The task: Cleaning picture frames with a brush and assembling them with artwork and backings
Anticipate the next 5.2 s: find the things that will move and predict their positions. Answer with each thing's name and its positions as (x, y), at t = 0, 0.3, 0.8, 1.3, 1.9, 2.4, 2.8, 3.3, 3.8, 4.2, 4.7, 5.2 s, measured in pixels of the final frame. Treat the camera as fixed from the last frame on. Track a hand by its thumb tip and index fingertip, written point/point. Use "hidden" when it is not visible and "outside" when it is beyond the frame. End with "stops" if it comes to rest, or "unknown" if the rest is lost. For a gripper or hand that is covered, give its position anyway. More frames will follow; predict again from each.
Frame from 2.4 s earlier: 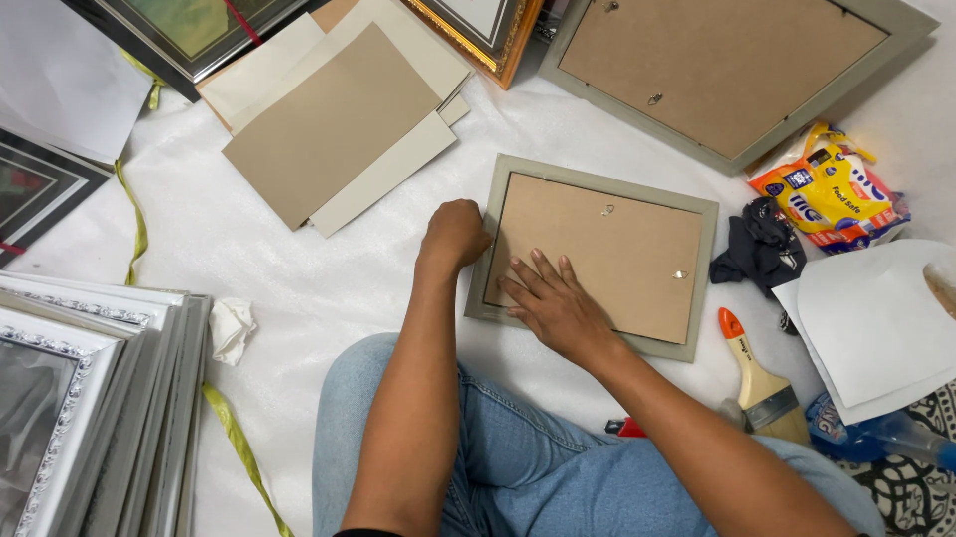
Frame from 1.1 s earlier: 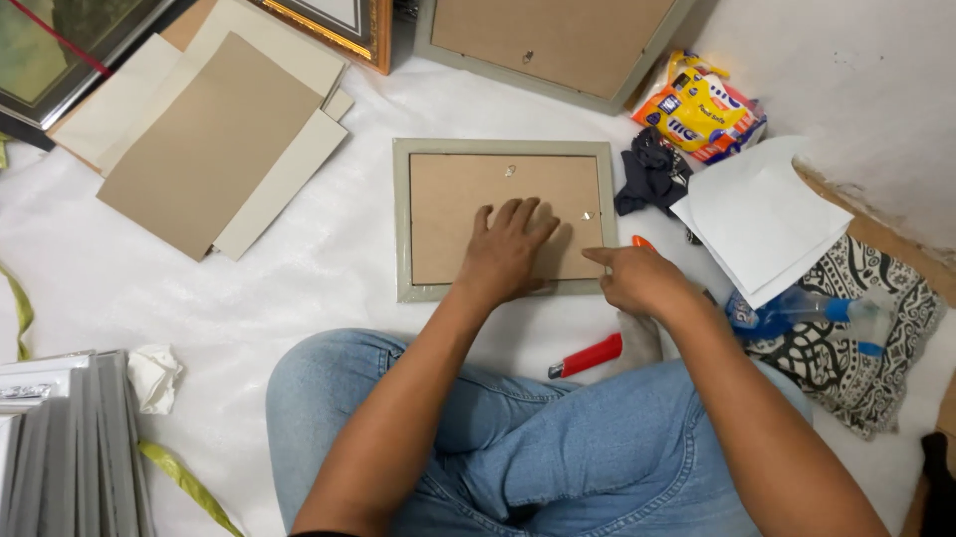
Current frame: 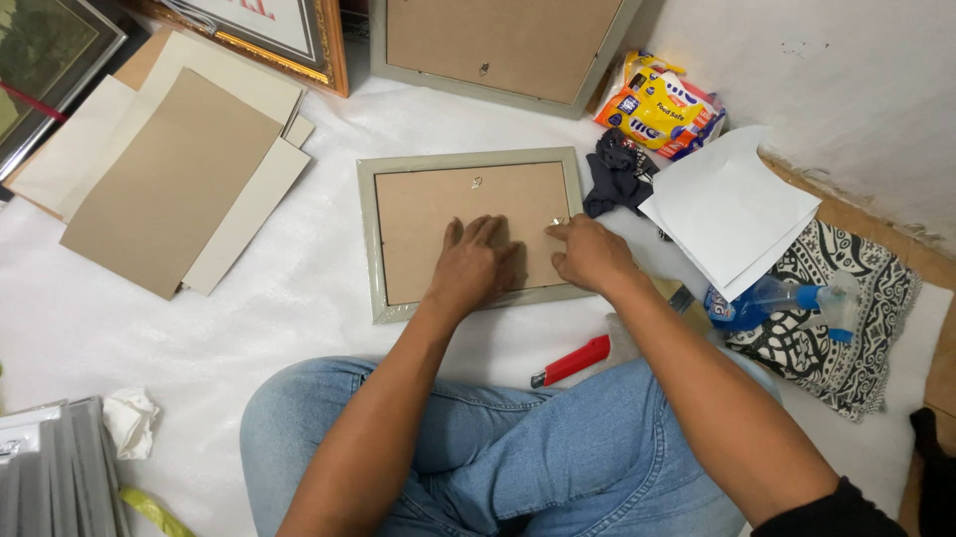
silver picture frame with tulip print and brown backing: (475, 233) (471, 223) (466, 223) (464, 219) (466, 214) (465, 213) (466, 212) (469, 216) (465, 208) (465, 206) (469, 207) (462, 216)
left hand: (512, 274)/(517, 248) (440, 192)/(414, 150) (379, 232)/(341, 203) (383, 248)/(346, 218) (406, 293)/(387, 259) (416, 289)/(390, 270) (411, 282)/(389, 265) (418, 285)/(392, 269) (372, 243)/(357, 218) (371, 249)/(363, 216) (376, 255)/(365, 218) (393, 219)/(393, 186)
right hand: (560, 258)/(553, 234) (569, 274)/(564, 277) (547, 280)/(557, 280) (542, 278)/(551, 279) (535, 277)/(548, 274) (531, 269)/(543, 263) (531, 265)/(543, 259) (532, 272)/(546, 254) (557, 236)/(556, 197) (556, 237)/(555, 193) (559, 237)/(557, 195) (522, 228)/(530, 198)

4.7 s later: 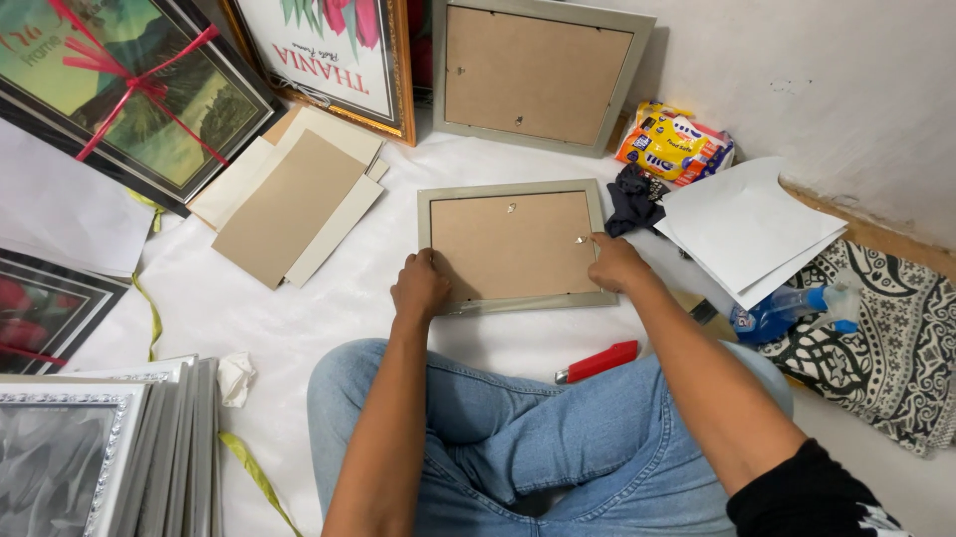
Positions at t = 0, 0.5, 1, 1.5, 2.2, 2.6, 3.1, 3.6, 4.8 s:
left hand: (438, 283)/(431, 255) (453, 255)/(454, 230) (461, 260)/(451, 205) (462, 255)/(456, 205) (443, 292)/(422, 278) (442, 278)/(420, 270) (437, 280)/(422, 287) (443, 288)/(419, 278) (441, 289)/(419, 277)
right hand: (596, 272)/(594, 238) (559, 258)/(566, 235) (555, 261)/(559, 196) (554, 258)/(559, 200) (618, 216)/(616, 213) (632, 292)/(657, 283) (597, 290)/(622, 269) (618, 305)/(630, 297) (675, 293)/(684, 285)

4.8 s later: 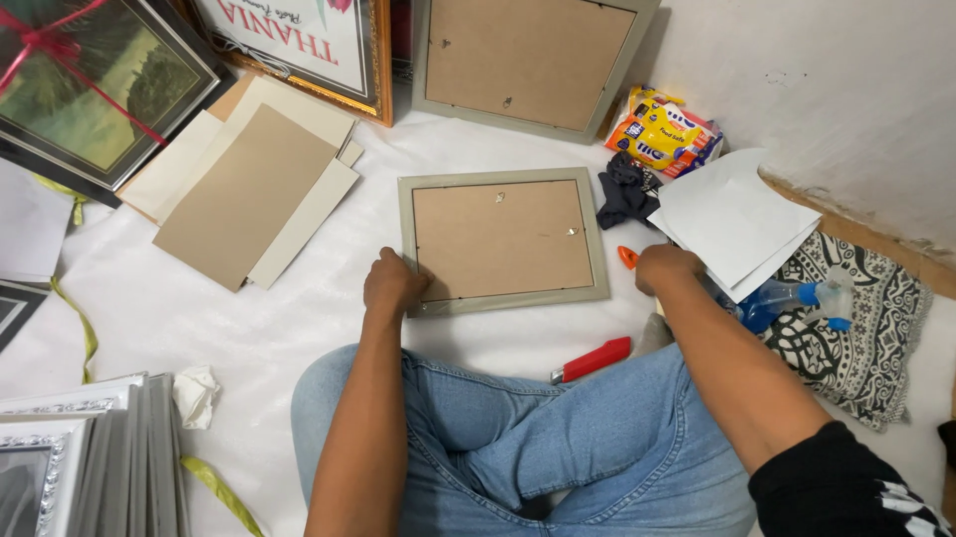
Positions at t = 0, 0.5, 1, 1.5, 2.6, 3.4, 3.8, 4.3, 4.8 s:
wooden paintbrush with orange tip: (662, 291) (512, 266) (584, 263) (567, 260) (566, 171) (545, 257) (486, 270) (482, 226) (610, 214)
left hand: (423, 282)/(398, 268) (420, 282)/(394, 269) (426, 278)/(399, 270) (422, 274)/(398, 271) (430, 268)/(397, 272) (426, 247)/(397, 270) (410, 239)/(402, 272) (434, 269)/(400, 271) (434, 267)/(399, 266)
right hand: (655, 281)/(662, 272) (530, 259)/(527, 248) (595, 251)/(599, 246) (581, 251)/(578, 244) (582, 156)/(588, 161) (545, 277)/(543, 271) (502, 267)/(497, 258) (503, 224)/(495, 213) (631, 205)/(625, 201)

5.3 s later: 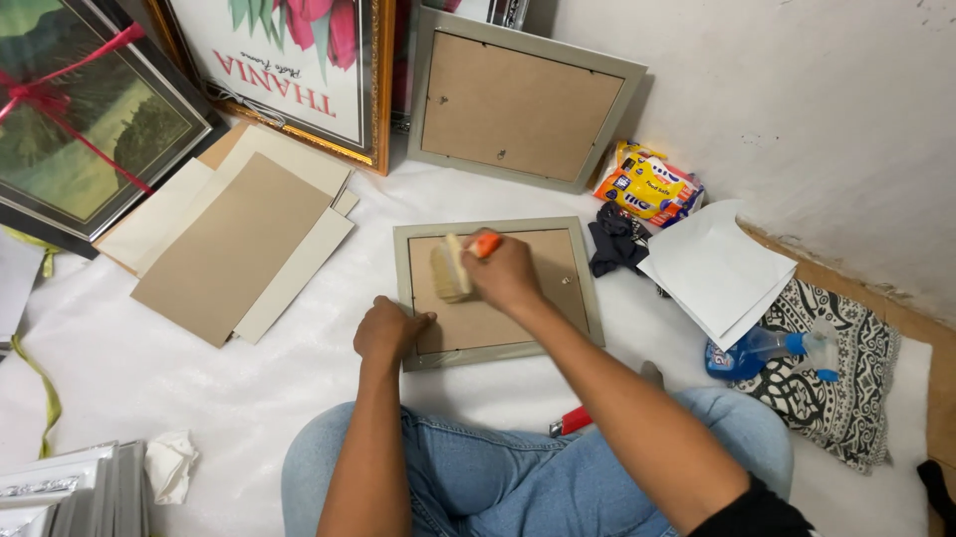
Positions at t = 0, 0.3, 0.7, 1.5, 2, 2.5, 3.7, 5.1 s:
wooden paintbrush with orange tip: (460, 263) (583, 242) (420, 237) (575, 289) (536, 339) (328, 328) (587, 270) (578, 247)
left hand: (431, 318)/(391, 314) (431, 318)/(394, 315) (437, 317)/(396, 313) (430, 318)/(395, 314) (416, 290)/(380, 296) (405, 270)/(377, 285) (413, 284)/(391, 292) (404, 284)/(389, 289)
right hand: (469, 257)/(465, 250) (598, 230)/(601, 232) (415, 245)/(416, 242) (592, 291)/(581, 276) (559, 339)/(556, 330) (424, 329)/(416, 322) (602, 266)/(597, 256) (607, 233)/(613, 232)

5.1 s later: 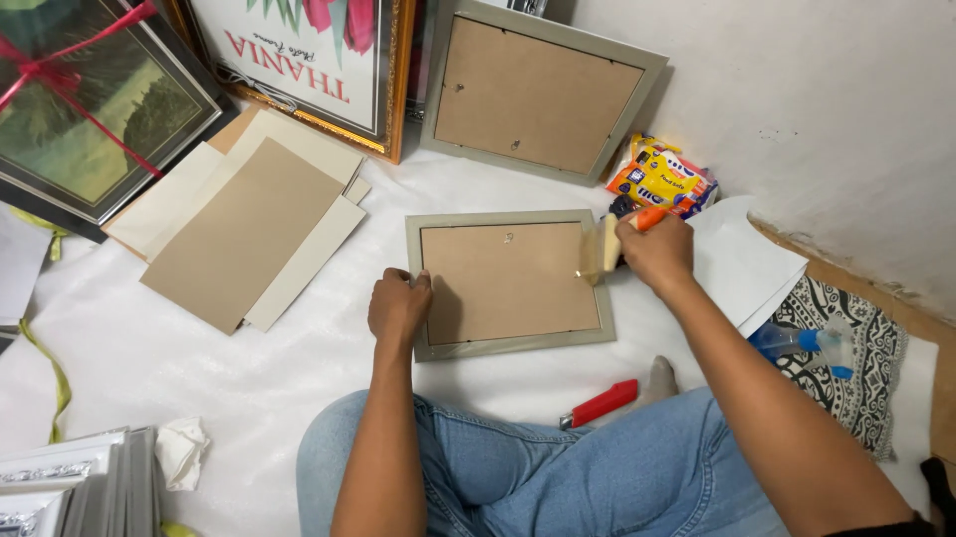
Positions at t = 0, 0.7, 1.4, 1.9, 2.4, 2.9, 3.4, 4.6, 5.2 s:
silver picture frame with tulip print and brown backing: (509, 283) (512, 283) (513, 282) (514, 279) (529, 270) (579, 260) (603, 248) (495, 245) (487, 241)
wooden paintbrush with orange tip: (611, 242) (640, 223) (677, 336) (727, 350) (727, 350) (727, 350) (727, 350) (620, 274) (520, 321)
left hand: (421, 276)/(405, 280) (421, 279)/(403, 281) (423, 282)/(397, 283) (420, 290)/(414, 318) (432, 289)/(418, 321) (489, 292)/(458, 307) (661, 278)/(563, 224) (491, 269)/(473, 215) (470, 270)/(449, 205)
right hand: (628, 228)/(633, 227) (635, 218)/(632, 215) (630, 323)/(638, 303) (596, 297)/(614, 284) (617, 277)/(627, 273) (675, 261)/(690, 259) (670, 243)/(644, 254) (661, 258)/(650, 245) (545, 305)/(545, 299)

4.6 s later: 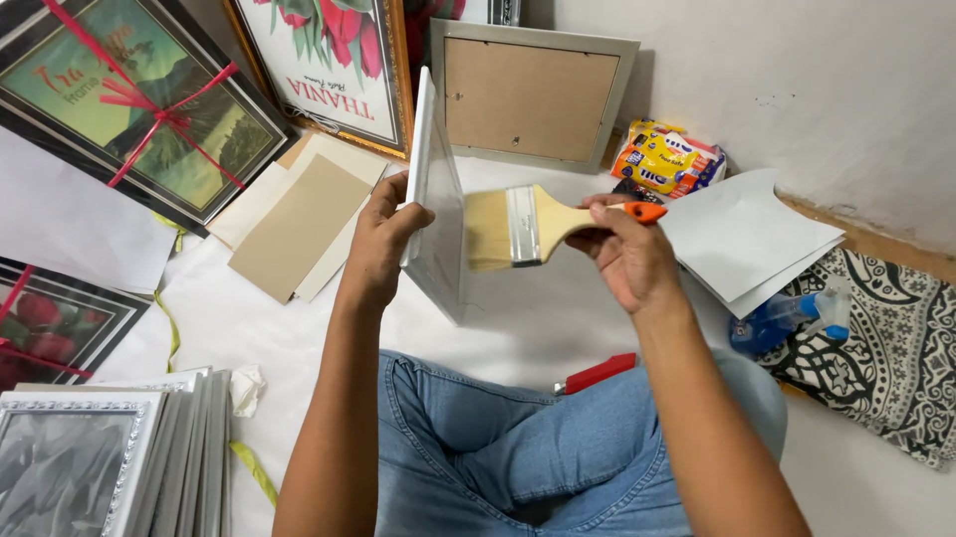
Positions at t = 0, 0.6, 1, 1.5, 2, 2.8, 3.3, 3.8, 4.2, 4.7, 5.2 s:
silver picture frame with tulip print and brown backing: (436, 201) (426, 197) (421, 199) (411, 190) (418, 197) (482, 214) (491, 226) (489, 217) (481, 216) (481, 212) (489, 216)
wooden paintbrush with orange tip: (550, 222) (515, 293) (471, 173) (503, 140) (532, 226) (612, 318) stops
dark cleaning cloth: (633, 194) (633, 194) (633, 194) (633, 194) (633, 194) (637, 196) (634, 198) (568, 194) (472, 159) (492, 158) (583, 227)
left hand: (426, 217)/(422, 180) (402, 215)/(400, 172) (403, 212)/(399, 170) (382, 211)/(380, 170) (386, 217)/(390, 173) (418, 239)/(410, 199) (423, 260)/(419, 218) (433, 233)/(426, 207) (433, 235)/(431, 209) stops
right hand: (597, 209)/(592, 200) (541, 279)/(543, 274) (518, 173)/(511, 168) (549, 140)/(543, 141) (552, 206)/(559, 205) (626, 223)/(635, 208) (643, 222)/(656, 195) (574, 211)/(589, 192) (483, 159)/(488, 155) (502, 163)/(507, 157) (594, 238)/(605, 239)

